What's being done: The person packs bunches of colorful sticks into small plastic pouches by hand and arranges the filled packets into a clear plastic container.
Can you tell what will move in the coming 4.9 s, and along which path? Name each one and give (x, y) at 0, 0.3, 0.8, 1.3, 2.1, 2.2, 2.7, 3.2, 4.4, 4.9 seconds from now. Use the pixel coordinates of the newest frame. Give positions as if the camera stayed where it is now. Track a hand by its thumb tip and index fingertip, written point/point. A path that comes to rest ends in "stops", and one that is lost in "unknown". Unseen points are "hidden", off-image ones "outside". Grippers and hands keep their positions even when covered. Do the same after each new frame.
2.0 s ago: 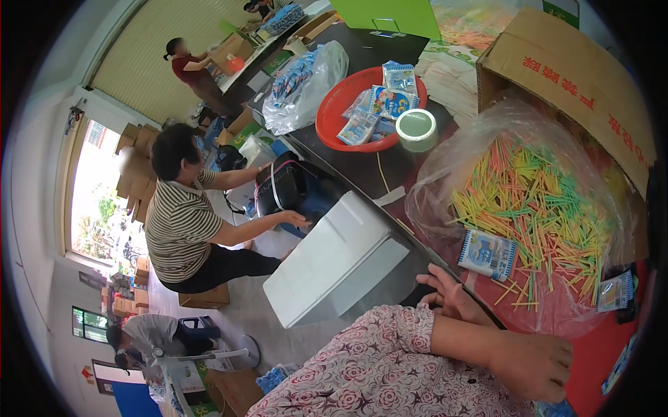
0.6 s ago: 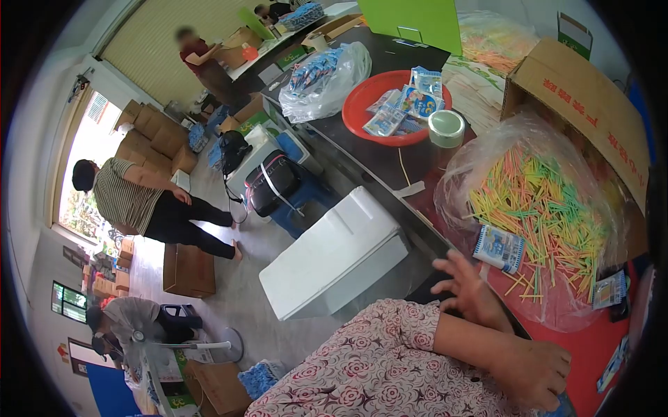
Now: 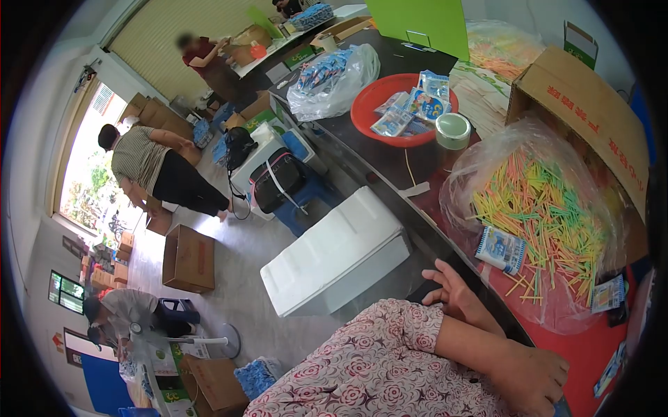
left hand: outside/(540, 411) outside/(538, 411) outside/(538, 409) outside/(537, 407) (599, 360)/(591, 395) unknown
right hand: (468, 284)/(442, 260) (504, 275)/(465, 251) (503, 278)/(466, 252) (495, 275)/(460, 253) (521, 265)/(502, 242) (522, 265)/(505, 242) (510, 271)/(496, 245) (506, 268)/(489, 249) (480, 281)/(474, 255) (480, 273)/(472, 258)

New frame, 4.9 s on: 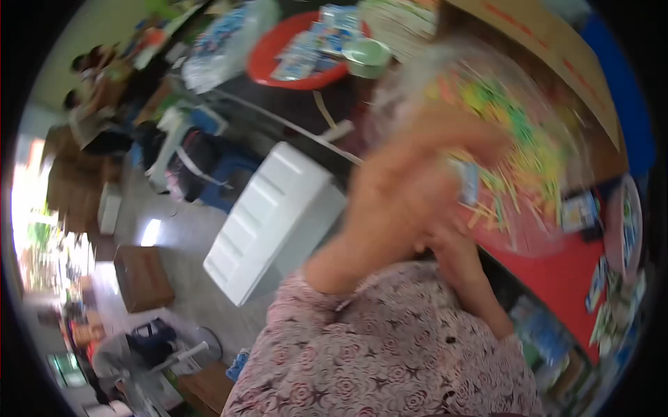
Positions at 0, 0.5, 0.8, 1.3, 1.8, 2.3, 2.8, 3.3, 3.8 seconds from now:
blue and white plastic pouch: (467, 182) (467, 182) (467, 182) (465, 185) (487, 179) (493, 190) (494, 202) (491, 217) (471, 169)
left hand: (445, 185)/(495, 151) (459, 175)/(460, 165) (463, 177)/(462, 170) (464, 175)/(464, 169) (475, 176)/(478, 173) (485, 190)/(484, 168) (489, 195)/(489, 187) (488, 203)/(486, 201) (467, 159)/(469, 167)
right hand: (436, 216)/(421, 199) (436, 227)/(423, 213) (444, 229)/(429, 217) (448, 237)/(436, 224) (508, 187)/(503, 174) (512, 187)/(507, 178) (508, 196)/(505, 199) (521, 205)/(511, 208) (503, 166)/(507, 165)

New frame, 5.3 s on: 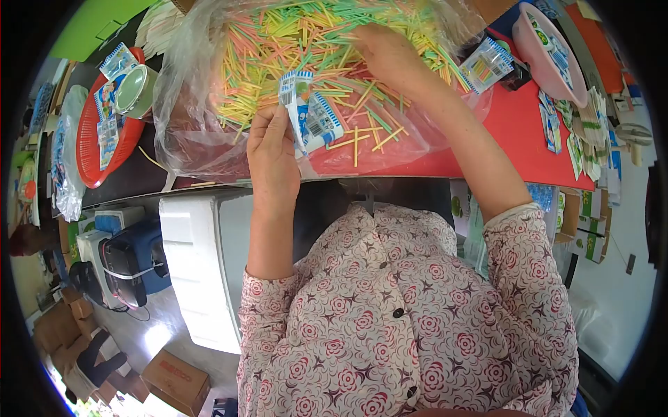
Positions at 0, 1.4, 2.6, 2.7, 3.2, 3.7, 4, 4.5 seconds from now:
blue and white plastic pouch: (294, 107) hidden (308, 106) (307, 108) (310, 108) (317, 113) stops
right hand: (353, 51)/(356, 45) (345, 52)/(343, 51) (338, 73)/(325, 62) (332, 70)/(322, 60) (354, 15)/(356, 25) (357, 13)/(360, 25) (370, 9)/(373, 27) (352, 38)/(363, 51)

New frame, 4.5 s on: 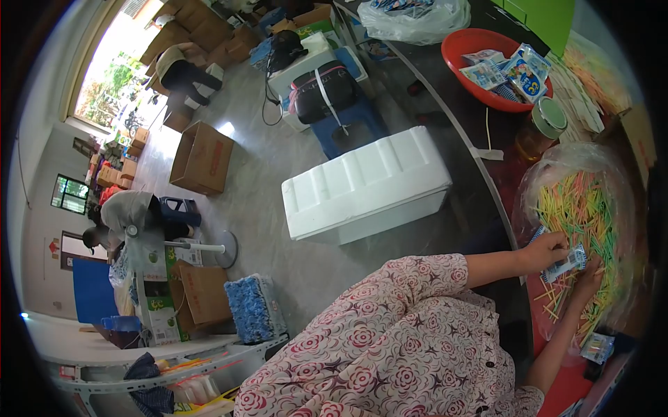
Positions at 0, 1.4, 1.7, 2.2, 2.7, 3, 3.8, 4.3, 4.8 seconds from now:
blue and white plastic pouch: (564, 264) (564, 271) (564, 272) (562, 276) (562, 277) (560, 278) (559, 273) (558, 281) (556, 285)
left hand: (564, 254)/(560, 254) (564, 264)/(561, 261) (563, 264)/(561, 262) (564, 268)/(561, 266) (562, 269)/(560, 265) (562, 272)/(560, 267) (561, 265)/(560, 261) (559, 275)/(559, 269) (559, 276)/(563, 271)
right hand: (599, 259)/(592, 269) (600, 274)/(591, 280) (598, 277)/(593, 274) (592, 279)/(581, 287) (598, 283)/(586, 287) (594, 281)/(583, 286) stops

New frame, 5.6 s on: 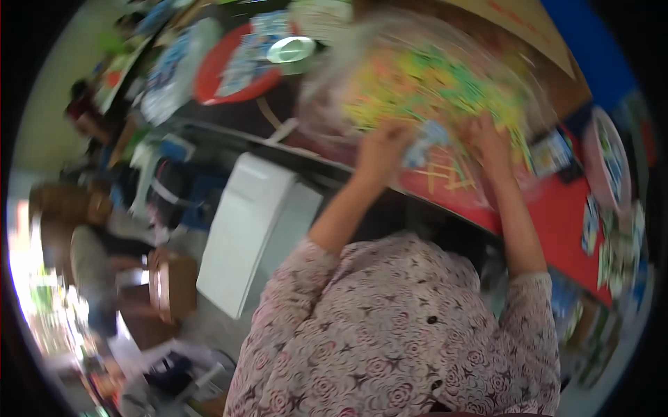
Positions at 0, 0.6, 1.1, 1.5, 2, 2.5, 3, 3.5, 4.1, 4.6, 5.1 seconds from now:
blue and white plastic pouch: (426, 143) (435, 142) (448, 146) (458, 143) (452, 132) (430, 121) (405, 118) (455, 138) (562, 162) (550, 157) (550, 156)
blue and white plastic pouch: (387, 143) (387, 143) (387, 143) (387, 143) (387, 143) (387, 143) (387, 143) (387, 143) (387, 143) (387, 143) (410, 151)
bunch of colorful sticks: hidden (480, 127) (484, 134) (488, 130) (452, 125) (428, 122) (402, 120) (454, 140) (559, 164) (547, 161) (546, 160)
left hand: (411, 138)/(411, 135) (424, 138)/(426, 133) (439, 139)/(438, 136) (444, 131)/(443, 131) (430, 124)/(439, 131) (416, 130)/(416, 120) (393, 136)/(393, 131) (441, 145)/(445, 145) (424, 153)/(427, 146) (411, 148)/(410, 138) (408, 146)/(404, 139)
right hand: (476, 122)/(475, 132) (508, 97)/(470, 120) (479, 111)/(448, 111) (480, 109)/(457, 101) (471, 102)/(456, 86) (440, 108)/(443, 85) (417, 116)/(413, 107) (455, 146)/(452, 144) (558, 166)/(557, 162) (547, 168)/(550, 172) (520, 161)/(523, 153)

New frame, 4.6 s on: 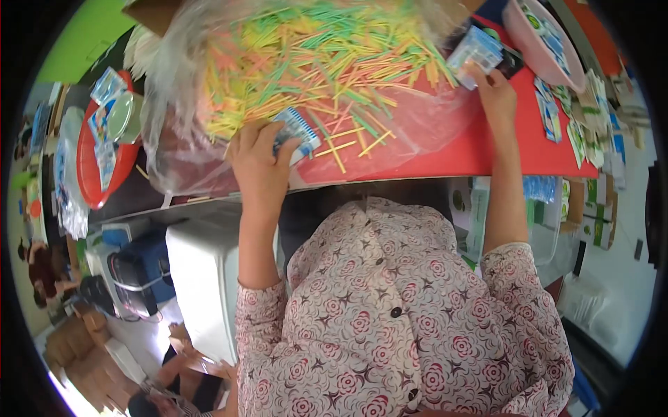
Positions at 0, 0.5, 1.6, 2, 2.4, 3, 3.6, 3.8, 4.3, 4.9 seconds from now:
blue and white plastic pouch: (293, 133) (295, 133) (319, 146) (335, 154) (333, 141) (322, 134) (321, 135) (316, 132) (310, 125) (324, 131)
bunch of colorful sticks: hidden hidden hidden hidden hidden hidden hidden (394, 39) (391, 53) (392, 51)
left hand: (291, 138)/(282, 128) (288, 135)/(278, 131) (305, 144)/(293, 125) (322, 148)/(320, 139) (313, 142)/(309, 134) (305, 133)/(303, 132) (303, 134)/(301, 133) (298, 130)/(299, 128) (286, 125)/(284, 122) (305, 134)/(299, 128)
right hand: (475, 71)/(481, 73) (438, 84)/(438, 71) (334, 125)/(329, 122) (341, 131)/(338, 133) (391, 79)/(388, 62) (389, 74)/(374, 55) (383, 54)/(384, 50) (386, 44)/(386, 46) (381, 54)/(382, 59) (395, 22)/(352, 23)

